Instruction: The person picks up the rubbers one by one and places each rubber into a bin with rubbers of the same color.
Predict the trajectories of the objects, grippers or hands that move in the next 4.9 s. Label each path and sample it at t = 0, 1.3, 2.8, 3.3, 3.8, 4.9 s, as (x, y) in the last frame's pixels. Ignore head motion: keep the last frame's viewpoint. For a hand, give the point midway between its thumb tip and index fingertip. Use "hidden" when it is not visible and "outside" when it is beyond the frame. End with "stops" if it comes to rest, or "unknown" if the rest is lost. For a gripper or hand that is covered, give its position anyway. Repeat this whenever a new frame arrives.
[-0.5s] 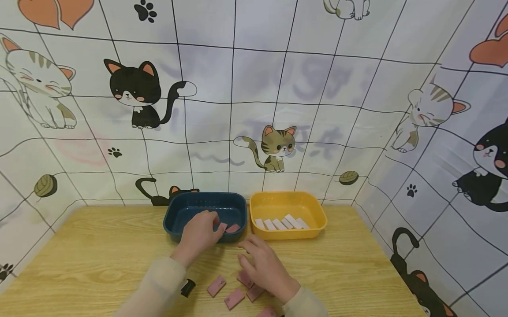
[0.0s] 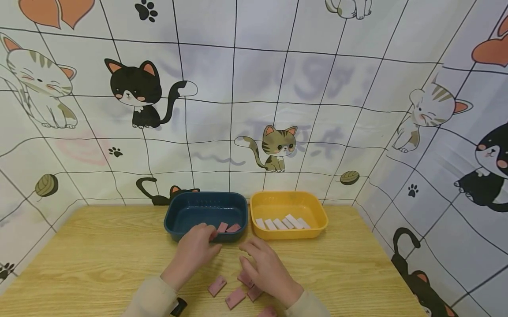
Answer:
pink rubber: (217, 285) (217, 285) (218, 286) (219, 285) (219, 278) (219, 256)
left hand: (220, 245) (219, 282) (217, 292) (220, 288) (224, 282) (219, 263)
right hand: (242, 254) (249, 265) (238, 287) (237, 288) (238, 281) (239, 270)

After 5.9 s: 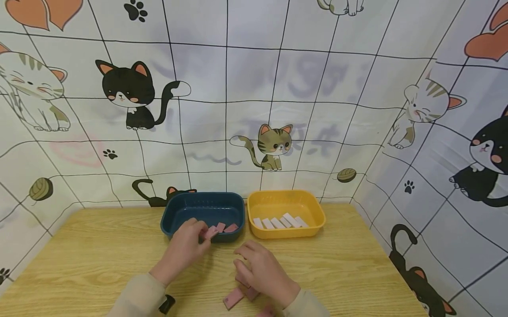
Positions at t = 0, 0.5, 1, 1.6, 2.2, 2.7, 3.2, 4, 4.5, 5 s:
left hand: (212, 238) (208, 231) (208, 228) (208, 227) (209, 225) (212, 222) (217, 224) (223, 244) (223, 264) (227, 280)
right hand: (237, 258) (237, 254) (236, 251) (237, 251) (237, 252) (238, 251) (239, 251) (243, 252) (247, 255) (251, 262)

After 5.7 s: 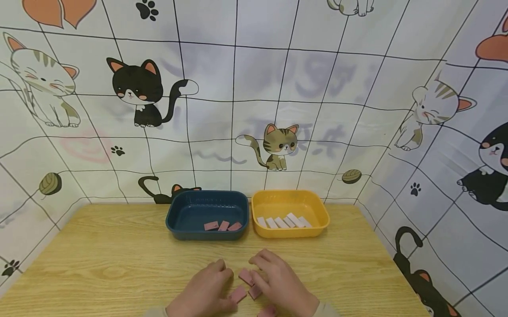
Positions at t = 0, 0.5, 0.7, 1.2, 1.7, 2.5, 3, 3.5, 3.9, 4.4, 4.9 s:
pink rubber: (237, 296) (237, 295) (237, 296) (238, 296) (237, 295) (235, 273) (229, 250) (228, 233) (228, 223) (227, 215) (230, 214)
left hand: (235, 298) (232, 300) (232, 300) (234, 302) (232, 300) (231, 277) (225, 255) (225, 237) (225, 229) (225, 220) (226, 217)
right hand: (252, 269) (248, 275) (247, 276) (247, 277) (246, 277) (246, 272) (248, 260) (251, 251) (255, 242) (255, 238) (254, 236)

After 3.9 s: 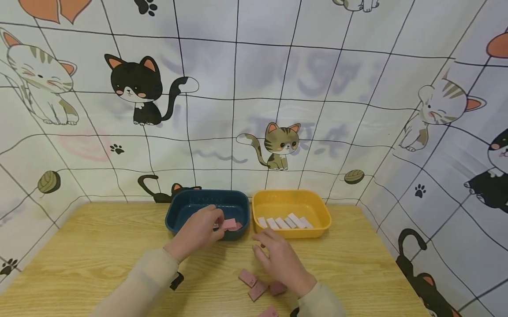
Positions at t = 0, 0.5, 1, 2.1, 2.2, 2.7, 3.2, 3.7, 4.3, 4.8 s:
left hand: (225, 229) (225, 220) (226, 217) (232, 220) (233, 219) (235, 208) (241, 214) (244, 225) (245, 241) (245, 250)
right hand: (255, 243) (256, 239) (255, 237) (255, 238) (255, 238) (256, 238) (258, 239) (261, 238) (265, 244) (265, 250)

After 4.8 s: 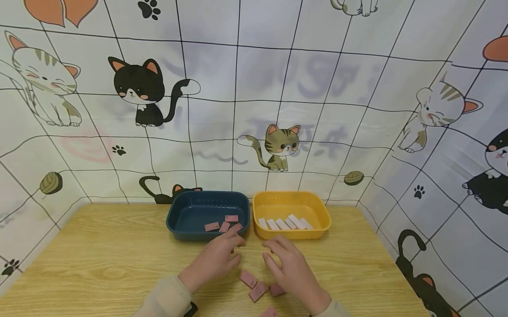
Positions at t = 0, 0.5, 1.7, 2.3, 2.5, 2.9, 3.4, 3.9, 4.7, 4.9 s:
pink rubber: (248, 279) (248, 279) (248, 279) (248, 279) (247, 279) (247, 277) (244, 269) (239, 258) (230, 239) (227, 232)
left hand: (246, 250) (247, 259) (247, 277) (245, 279) (245, 278) (243, 276) (241, 270) (237, 261) (227, 246) (224, 239)
right hand: (265, 250) (264, 256) (260, 268) (256, 272) (254, 274) (254, 274) (254, 272) (255, 266) (255, 258) (254, 256)

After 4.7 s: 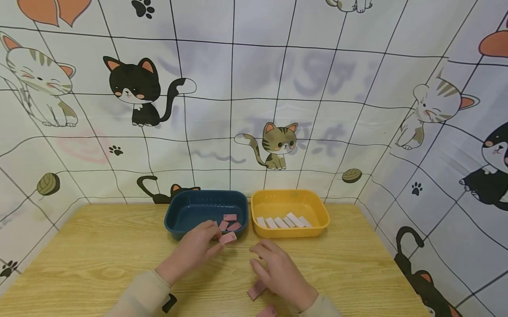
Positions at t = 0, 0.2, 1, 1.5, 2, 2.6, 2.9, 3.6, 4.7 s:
pink rubber: (228, 238) (224, 231) (218, 217) (218, 213) (216, 213) (214, 216) stops
left hand: (225, 245) (222, 238) (216, 224) (217, 218) (215, 218) (214, 219) (214, 218) (217, 217) (238, 239)
right hand: (253, 257) (252, 255) (251, 249) (250, 247) (247, 243) (248, 243) (249, 243) (252, 244) (262, 251)

